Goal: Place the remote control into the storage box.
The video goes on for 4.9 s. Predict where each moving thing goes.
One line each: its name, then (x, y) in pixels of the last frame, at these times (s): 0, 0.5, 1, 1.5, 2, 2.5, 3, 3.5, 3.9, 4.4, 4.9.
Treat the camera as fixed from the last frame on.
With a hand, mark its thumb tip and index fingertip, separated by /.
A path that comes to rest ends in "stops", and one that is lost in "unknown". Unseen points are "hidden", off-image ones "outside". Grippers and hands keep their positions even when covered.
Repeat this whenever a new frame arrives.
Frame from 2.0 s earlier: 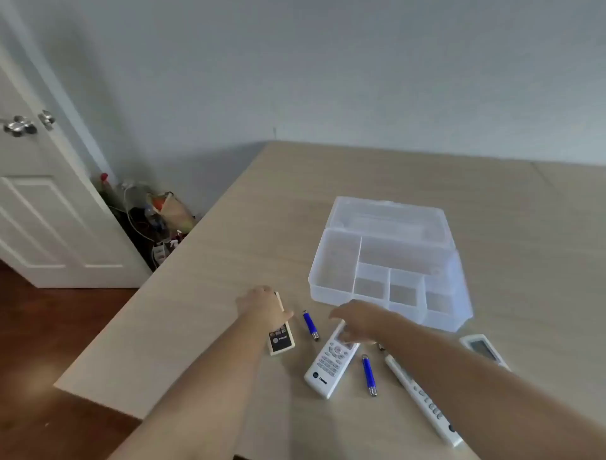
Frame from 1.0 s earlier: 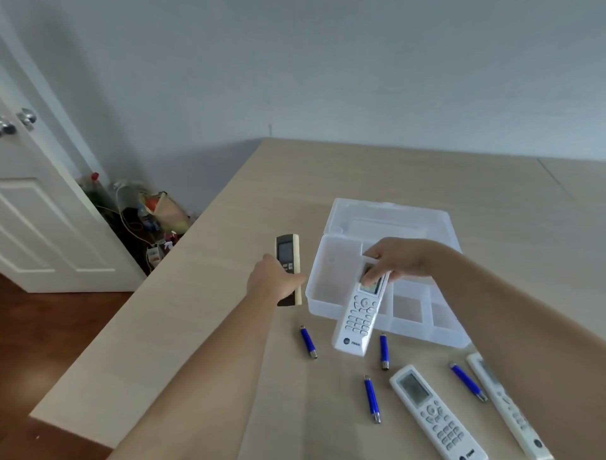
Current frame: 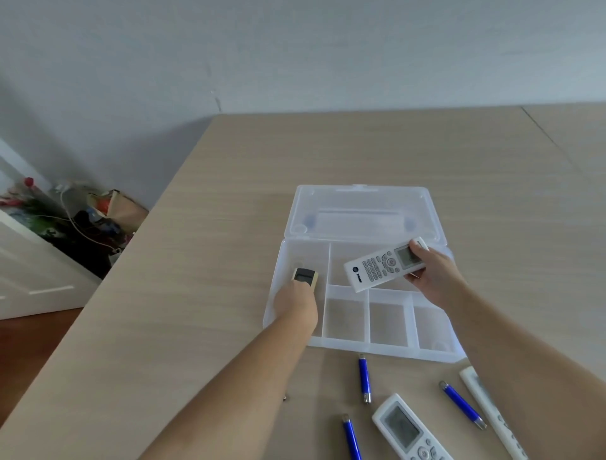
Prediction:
white remote control: (386, 265) (388, 264) (373, 267) (365, 269) (369, 268) (372, 275) (372, 275) (372, 275) (372, 275) (372, 275) hidden
white remote control: (415, 438) (415, 438) (415, 438) (415, 438) (415, 438) (429, 457) (438, 456) (357, 324) (306, 289) (311, 262) (389, 259)
white remote control: (492, 413) (492, 413) (492, 413) (492, 413) (492, 413) (492, 413) (553, 456) (496, 315) (403, 263) (369, 260) (373, 276)
left hand: (292, 305)/(295, 298) (291, 311)/(293, 289) (323, 291)/(326, 298) (318, 290)/(323, 286) (329, 289)/(321, 278) (404, 453)/(419, 400) (415, 450)/(414, 410) (395, 279)/(393, 305) (338, 278)/(329, 273) (338, 251)/(330, 246) (396, 273)/(401, 245)
right hand: (408, 244)/(404, 247) (409, 244)/(409, 251) (391, 255)/(393, 258) (372, 283)/(398, 273) (382, 262)/(399, 263) (502, 358)/(512, 358) (502, 411)/(517, 405) (489, 262)/(486, 270) (428, 257)/(423, 261) (390, 263)/(398, 271) (441, 263)/(450, 241)

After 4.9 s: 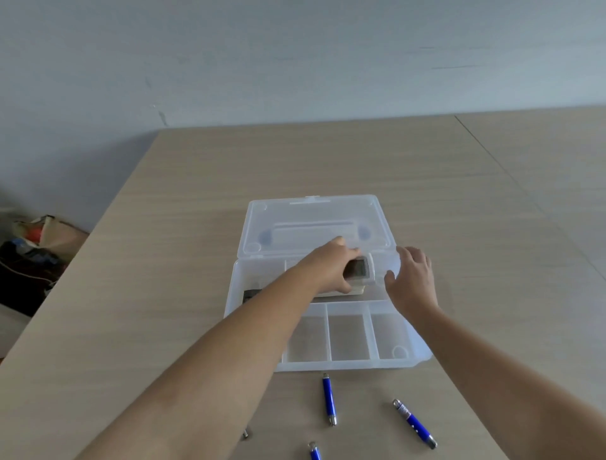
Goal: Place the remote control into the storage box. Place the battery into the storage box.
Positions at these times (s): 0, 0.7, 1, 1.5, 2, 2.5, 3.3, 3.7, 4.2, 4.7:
white remote control: (346, 270) (328, 271) (329, 270) (325, 269) stops
blue battery: (246, 432) (246, 432) (246, 432) (246, 432) (225, 414) (261, 298) (354, 312) (391, 326) (405, 346) (405, 345)
blue battery: (314, 451) (314, 451) (314, 451) (314, 451) (317, 450) (355, 311) (408, 350) (413, 344) stops
left hand: (351, 286)/(355, 256) (337, 278)/(349, 257) (340, 278)/(341, 257) (257, 390)/(231, 416) (230, 413)/(223, 439) (278, 304)/(267, 292) (365, 308)/(360, 294) (397, 320)/(394, 298) (391, 322)/(391, 319) (396, 312)/(395, 311)
right hand: (394, 271)/(400, 247) (408, 283)/(401, 275) (401, 281)/(413, 261) (299, 413)/(317, 429) (298, 446)/(320, 458) (354, 294)/(352, 292) (408, 325)/(411, 336) (425, 324)/(422, 310) (426, 327)/(429, 313) (455, 331)/(448, 330)

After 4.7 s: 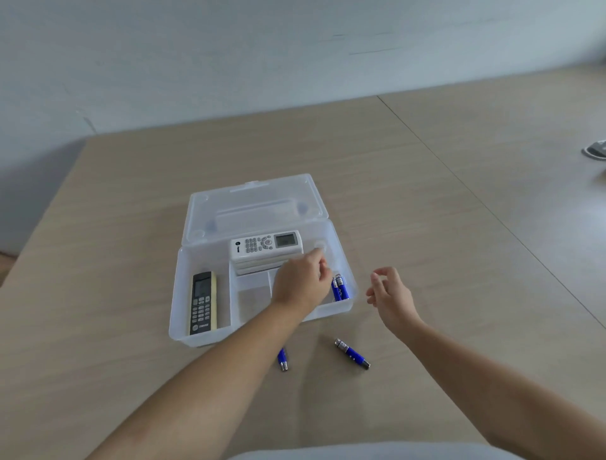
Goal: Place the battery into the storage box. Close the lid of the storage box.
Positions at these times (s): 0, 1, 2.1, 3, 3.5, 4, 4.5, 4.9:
blue battery: (282, 359) (303, 316) (304, 272) (335, 300) (330, 300) (321, 295) stops
blue battery: (351, 354) (341, 297) (341, 291) stops
translucent plastic storage box lid: (253, 209) (253, 209) (253, 209) (253, 209) (253, 209) (253, 209) (254, 207) (252, 185)
left hand: (321, 265)/(321, 265) (302, 325)/(306, 338) (304, 271)/(307, 259) (330, 283)/(334, 287) (326, 286)/(327, 294) (284, 214)/(287, 224) (199, 228)/(176, 231) (192, 225)/(189, 231)
right hand: (373, 274)/(370, 275) (341, 305)/(334, 289) (336, 268)/(324, 269) (347, 278)/(351, 272) (346, 278)/(351, 271) (348, 233)/(349, 237) (318, 206)/(319, 211) (321, 201)/(320, 203)

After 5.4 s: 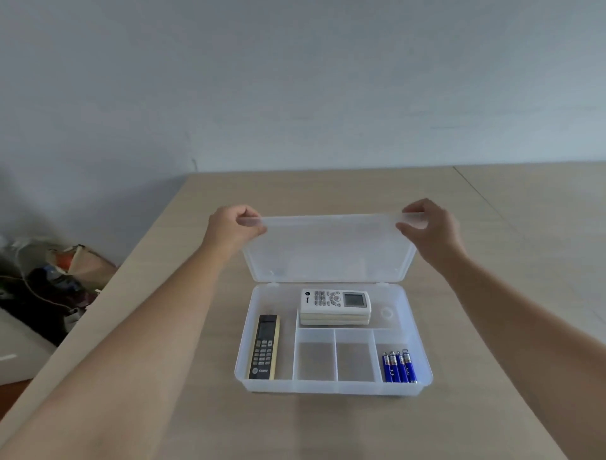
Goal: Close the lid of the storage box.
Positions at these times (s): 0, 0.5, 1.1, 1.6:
translucent plastic storage box lid: (329, 247) (331, 328) (331, 339) (330, 343)
left hand: (266, 228)/(262, 222) (260, 362)/(277, 337) (309, 434)/(294, 367) (310, 418)/(294, 368)
right hand: (399, 225)/(402, 215) (403, 365)/(389, 344) (372, 435)/(370, 373) (376, 425)/(366, 372)

